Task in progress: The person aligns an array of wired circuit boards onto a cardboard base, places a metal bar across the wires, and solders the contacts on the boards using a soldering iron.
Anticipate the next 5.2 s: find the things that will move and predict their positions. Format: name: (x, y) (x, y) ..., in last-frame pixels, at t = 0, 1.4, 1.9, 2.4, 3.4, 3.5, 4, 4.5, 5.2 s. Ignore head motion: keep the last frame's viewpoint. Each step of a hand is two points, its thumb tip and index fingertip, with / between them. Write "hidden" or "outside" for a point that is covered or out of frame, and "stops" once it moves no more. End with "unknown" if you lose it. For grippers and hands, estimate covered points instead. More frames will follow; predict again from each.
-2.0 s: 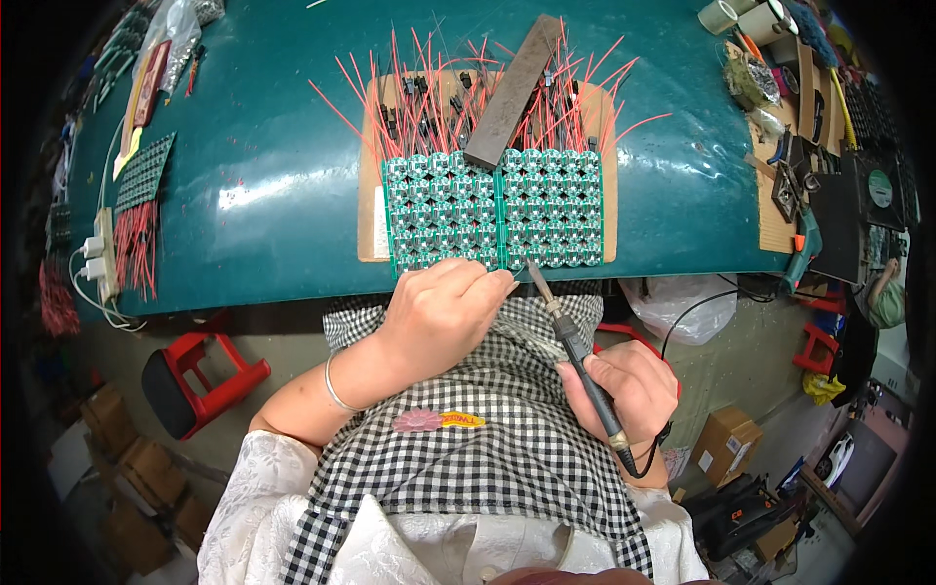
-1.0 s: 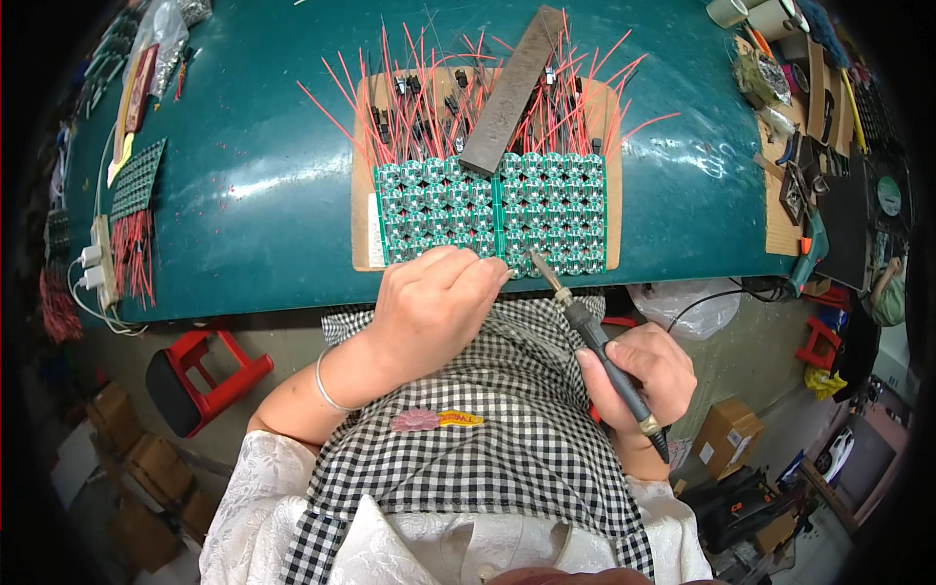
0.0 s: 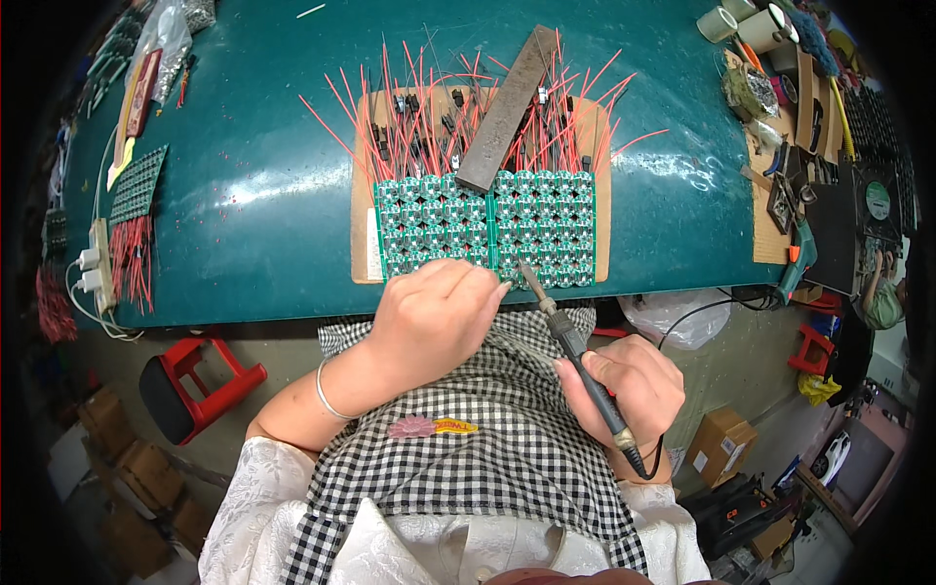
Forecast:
soldering iron with dark gray handle: (575, 351) (578, 332) (625, 318) (595, 300) (581, 303) (599, 304) (610, 282) (584, 281) (629, 275)
thin silver solder wire: (510, 279) (506, 253) (498, 250) (507, 238) (504, 238) (491, 241) (505, 221) (507, 215) (492, 221)
left hand: (495, 291)/(490, 287) (493, 267)/(488, 262) (477, 263)/(474, 257) (487, 250)/(490, 240) (485, 250)/(482, 250) (481, 240)/(474, 239) (484, 230)/(481, 227) (492, 229)/(489, 226) (481, 230)/(467, 228)
right hand: (563, 361)/(593, 362) (561, 346)/(594, 343) (607, 338)/(649, 334) (583, 317)/(618, 308) (564, 321)/(599, 312) (578, 318)/(617, 307) (592, 294)/(634, 285) (566, 301)/(604, 290) (612, 289)/(652, 286)

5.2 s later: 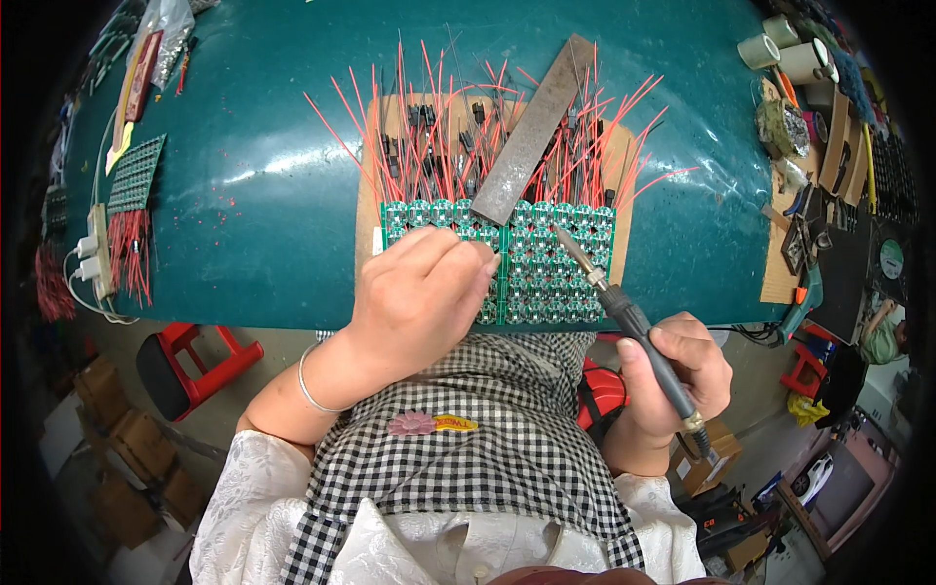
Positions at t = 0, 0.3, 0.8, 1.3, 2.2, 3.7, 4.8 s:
soldering iron with dark gray handle: (636, 325) (619, 316) (617, 308) (639, 290) (669, 300) (634, 310) (624, 341)
thin silver solder wire: (503, 253) (510, 248) (511, 246) (518, 243) (507, 252) (517, 260) (509, 288)
left hand: (491, 260)/(477, 260) (486, 258)/(489, 251) (490, 256)/(495, 246) (496, 254)/(498, 244) (492, 259)/(487, 259) (497, 269)/(494, 267) (488, 296)/(491, 292)
right hand: (617, 335)/(658, 340) (603, 327)/(643, 328) (599, 318)/(636, 313) (625, 304)/(654, 290) (655, 319)/(687, 303) (620, 327)/(647, 309) (609, 357)/(640, 343)

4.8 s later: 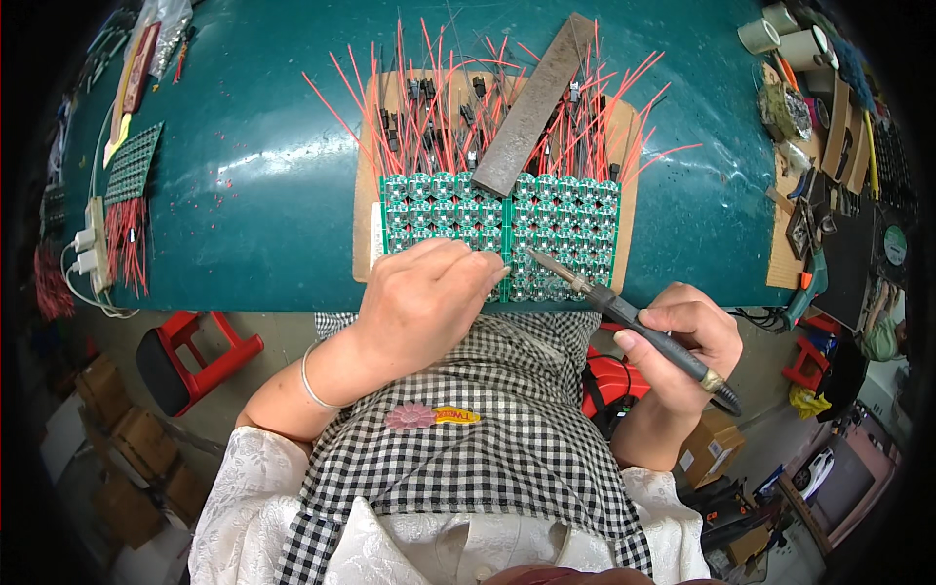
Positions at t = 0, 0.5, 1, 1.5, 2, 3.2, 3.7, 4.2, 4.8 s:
soldering iron with dark gray handle: (633, 319) (634, 314) (646, 350) (617, 345) (627, 339) (601, 374) (616, 370) (633, 375) (604, 381)
thin silver solder wire: (513, 265) (521, 260) (507, 289) (513, 288) hidden (512, 305) (516, 303) (505, 316) (500, 309)
left hand: (491, 274)/(495, 268) (497, 268)/(502, 260) (484, 300)/(481, 295) (491, 296)/(495, 293) unknown
right hand: (618, 336)/(649, 320) (618, 331)/(649, 313) (632, 362)/(662, 351) (605, 357)/(638, 346) (609, 354)/(639, 340) (586, 384)/(620, 379) (597, 380)/(631, 375) (616, 387)/(649, 379) (591, 392)/(625, 390)

